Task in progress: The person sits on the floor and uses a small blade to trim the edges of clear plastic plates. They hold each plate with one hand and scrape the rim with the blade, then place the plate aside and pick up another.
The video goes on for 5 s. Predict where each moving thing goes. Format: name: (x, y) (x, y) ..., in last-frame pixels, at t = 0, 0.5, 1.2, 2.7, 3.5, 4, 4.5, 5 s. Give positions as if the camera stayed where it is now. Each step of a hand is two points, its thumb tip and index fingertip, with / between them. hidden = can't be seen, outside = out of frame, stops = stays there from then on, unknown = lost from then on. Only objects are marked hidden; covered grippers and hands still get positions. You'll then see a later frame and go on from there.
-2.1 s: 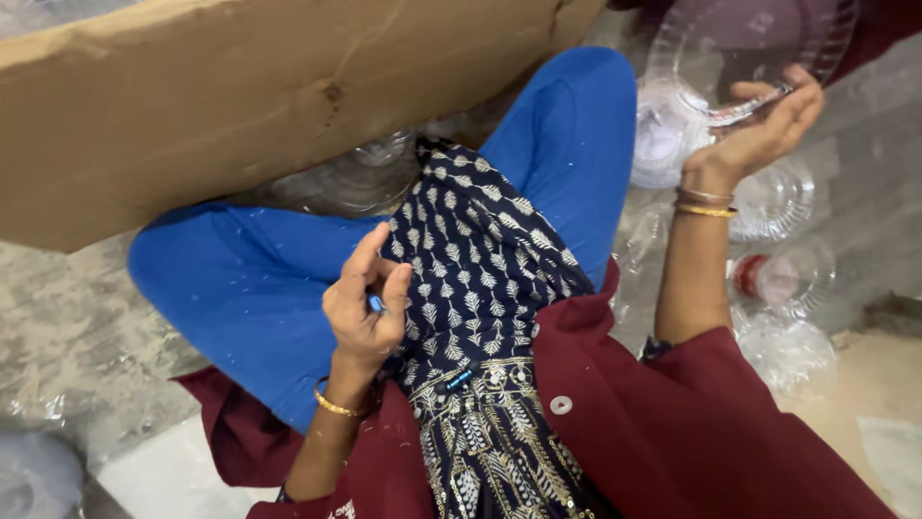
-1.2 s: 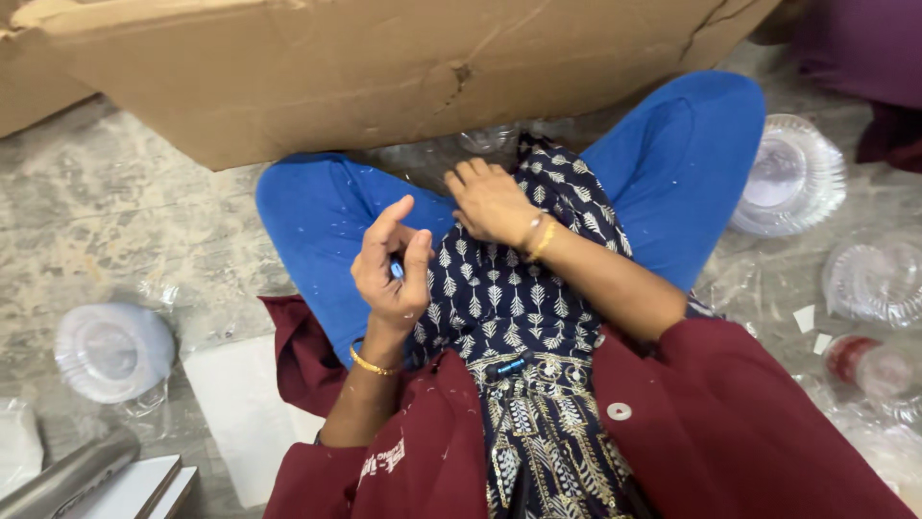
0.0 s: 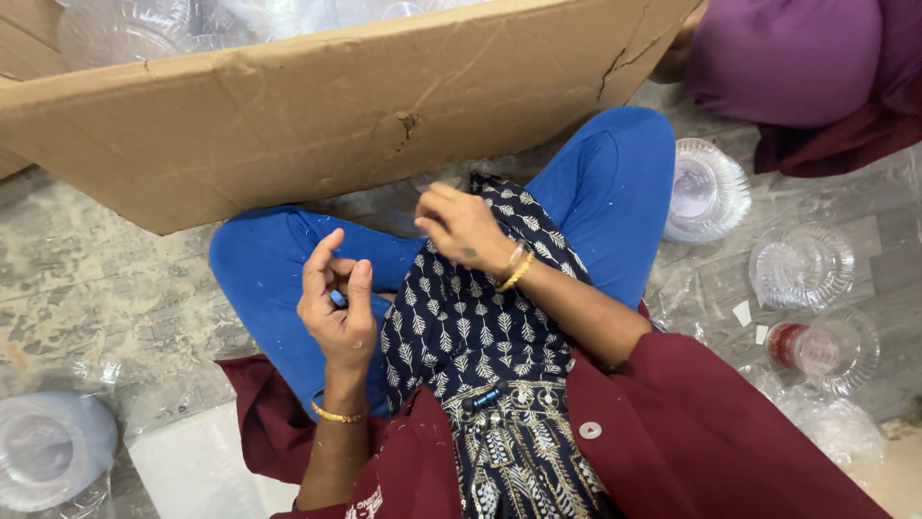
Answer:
small blue-handled blade: (339, 298) (340, 288) (386, 289) (363, 280) (394, 255) (447, 274) (448, 273) (450, 298)
clear plastic plate: (429, 170) (387, 196) (438, 191) (442, 216) (502, 285) (502, 305) (503, 312) (496, 325)
left hand: (364, 263)/(338, 236) (375, 253)/(320, 199) (406, 253)/(345, 198) (388, 239)/(363, 196) (386, 238)/(408, 231) (460, 281)/(452, 275) (485, 330)/(457, 276) (470, 325)/(453, 298)
right hand: (420, 218)/(424, 214) (429, 289)/(431, 288) (519, 175)/(510, 140) (502, 178)/(498, 154) (523, 220)/(514, 222) (518, 258)/(508, 253) (512, 266)/(511, 274) (508, 277)/(506, 285)

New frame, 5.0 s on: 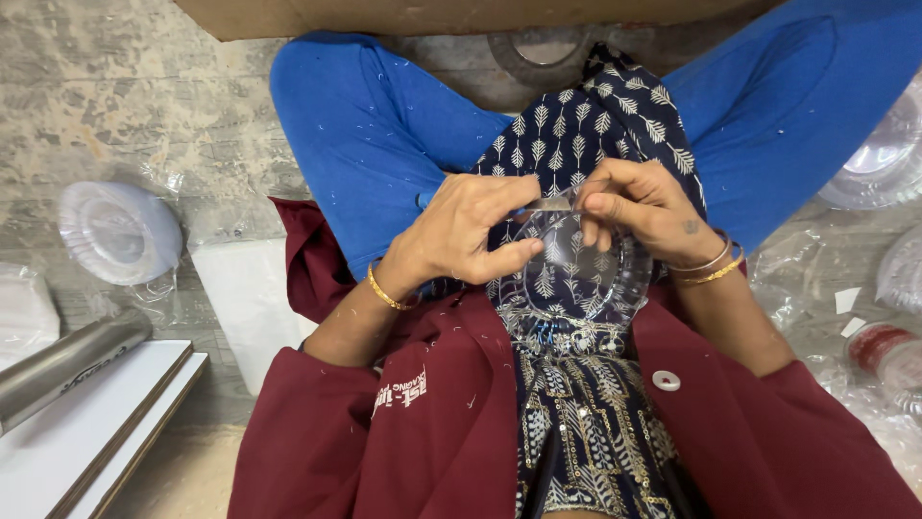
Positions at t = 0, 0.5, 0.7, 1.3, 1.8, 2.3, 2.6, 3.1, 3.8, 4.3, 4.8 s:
small blue-handled blade: (521, 212) (513, 221) (517, 196) (519, 218) (521, 195) (525, 210) (520, 218) (510, 231) (516, 224) (508, 236) (522, 211)
left hand: (536, 249)/(525, 212) (536, 263)/(528, 236) (537, 254)/(521, 203) (524, 251)/(515, 218) (539, 251)/(521, 200) (532, 249)/(525, 209) (527, 252)/(516, 220) (525, 244)/(515, 239) (540, 266)/(510, 234) (532, 283)/(501, 247) (538, 285)/(519, 213)
right hand: (593, 201)/(587, 210) (585, 202)/(583, 215) (583, 199)/(584, 213) (581, 208)/(578, 219) (582, 202)/(584, 216) (580, 206)/(580, 220) (575, 209)/(574, 222) (575, 207)/(575, 219) (576, 210)/(575, 224) stops

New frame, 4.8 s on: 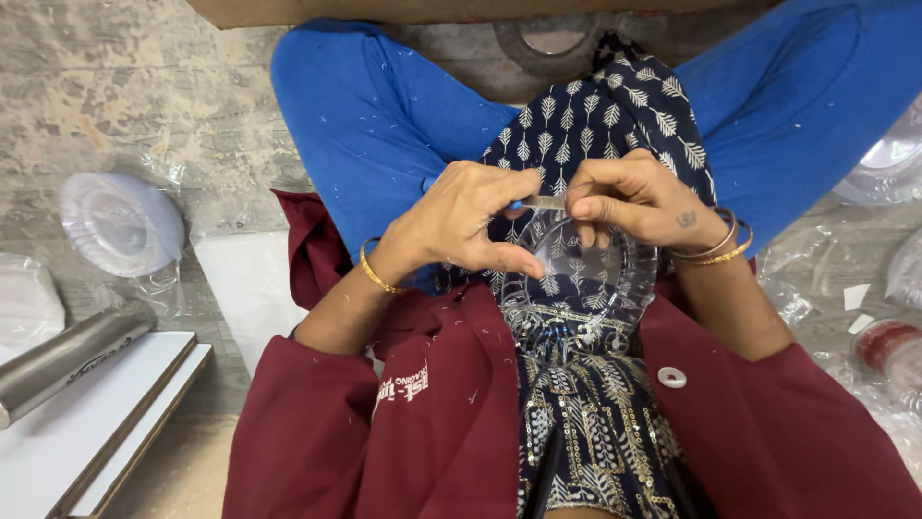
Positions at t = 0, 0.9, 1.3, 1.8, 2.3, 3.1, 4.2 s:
small blue-handled blade: (524, 202) (504, 237) (526, 202) (507, 231) (528, 198) (521, 192) (528, 213)
clear plastic plate: (579, 271) (579, 266) (580, 269) (574, 277) (575, 271) (578, 269) (599, 270)
left hand: (540, 278)/(521, 203) (534, 288)/(500, 241) (540, 283)/(529, 204) (525, 290)/(502, 240) (532, 285)/(529, 200) (529, 275)/(520, 201) (529, 301)/(521, 215)
right hand: (575, 205)/(575, 216) (578, 204)/(580, 216) (570, 212)/(577, 222) (566, 218)/(570, 229) (567, 215)/(578, 226) (564, 213)/(570, 221) (595, 205)/(582, 207)

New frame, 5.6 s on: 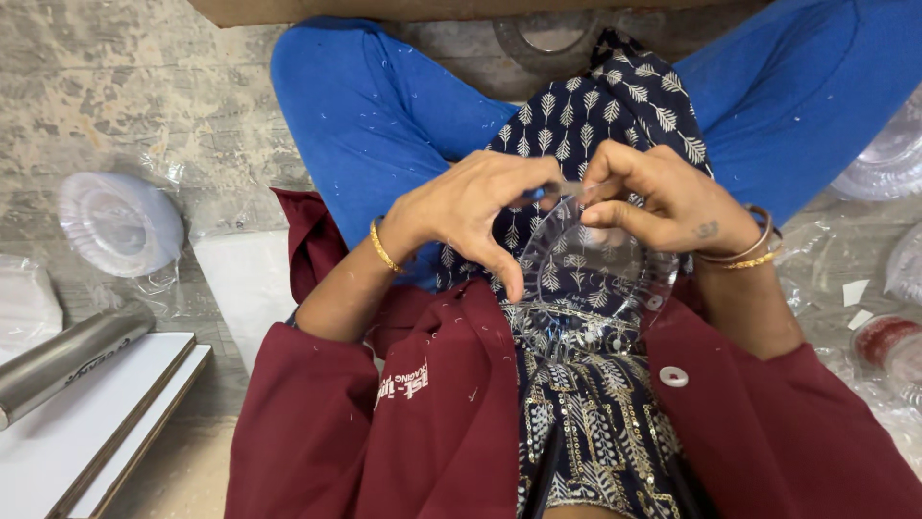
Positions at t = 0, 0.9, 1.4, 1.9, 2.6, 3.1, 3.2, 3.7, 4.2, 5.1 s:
small blue-handled blade: (547, 187) (534, 202) (521, 253) (520, 256) (531, 205) (526, 205) (535, 186) (522, 215) (533, 213) (523, 225)
left hand: (517, 302)/(545, 196) (523, 303)/(525, 210) (538, 301)/(511, 250) (533, 301)/(514, 257) (520, 297)/(532, 204) (525, 294)/(517, 213) (521, 292)/(530, 191) (514, 301)/(516, 216) (528, 300)/(521, 215) (531, 307)/(516, 228)
right hand: (590, 212)/(594, 197) (589, 213)/(591, 204) (597, 214)/(597, 206) (588, 214)/(582, 201) (581, 210)/(553, 149) (587, 205)/(561, 147) (583, 207)/(558, 143) (572, 219)/(547, 132) (587, 213)/(569, 138) (587, 214)/(569, 154)

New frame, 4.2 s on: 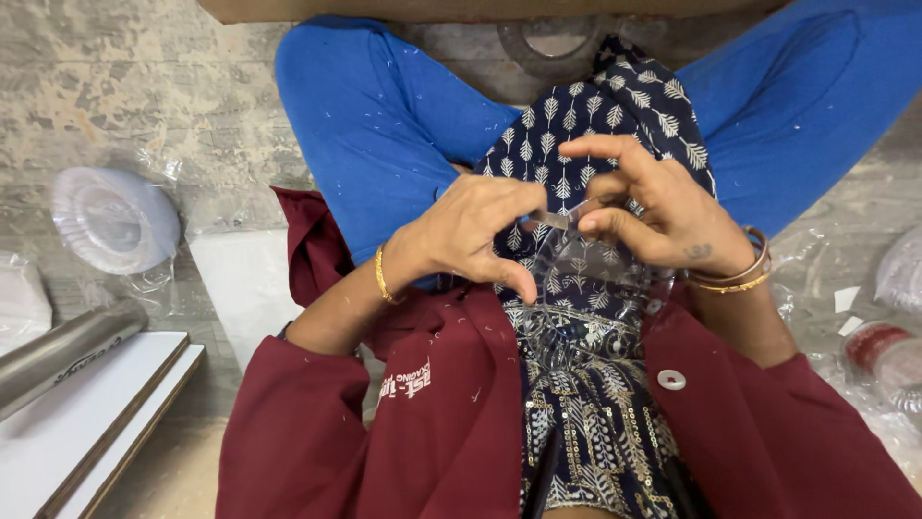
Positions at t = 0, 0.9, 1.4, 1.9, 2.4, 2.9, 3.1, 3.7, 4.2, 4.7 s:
small blue-handled blade: (536, 218) (526, 229) (517, 256) (545, 196) (521, 248) (530, 226) (516, 237) (541, 200) (512, 251) (534, 224)
left hand: (530, 304)/(524, 219) (532, 311)/(518, 232) (538, 298)/(510, 256) (530, 296)/(543, 196) (532, 299)/(512, 244) (524, 309)/(514, 227) (521, 304)/(502, 239) (529, 302)/(531, 204) (515, 325)/(506, 252) (525, 317)/(525, 224)
right hand: (589, 218)/(572, 144) (589, 220)/(573, 160) (591, 221)/(600, 185) (594, 223)/(593, 221) (592, 219)/(586, 216) (577, 231)/(576, 226) (574, 232)/(576, 224) (580, 223)/(578, 210) (578, 227)/(582, 220) (581, 226)/(585, 223)

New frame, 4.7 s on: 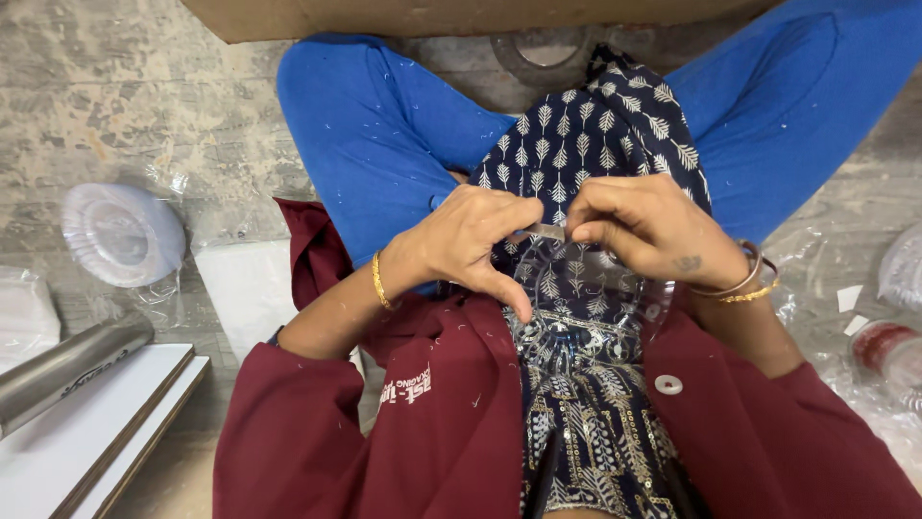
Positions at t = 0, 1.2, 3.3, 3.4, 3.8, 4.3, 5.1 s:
small blue-handled blade: (530, 229) (526, 232) (417, 120) (417, 114) (419, 129) (406, 134) (397, 133)
clear plastic plate: (546, 46) (546, 46) (546, 46) (546, 46) (554, 28) (512, 93) (535, 93)
left hand: (524, 323)/(522, 229) (535, 323)/(518, 246) (463, 93)/(443, 123) (466, 88)/(445, 118) (460, 107)/(443, 132) (443, 108)/(425, 141) (443, 103)/(423, 37)

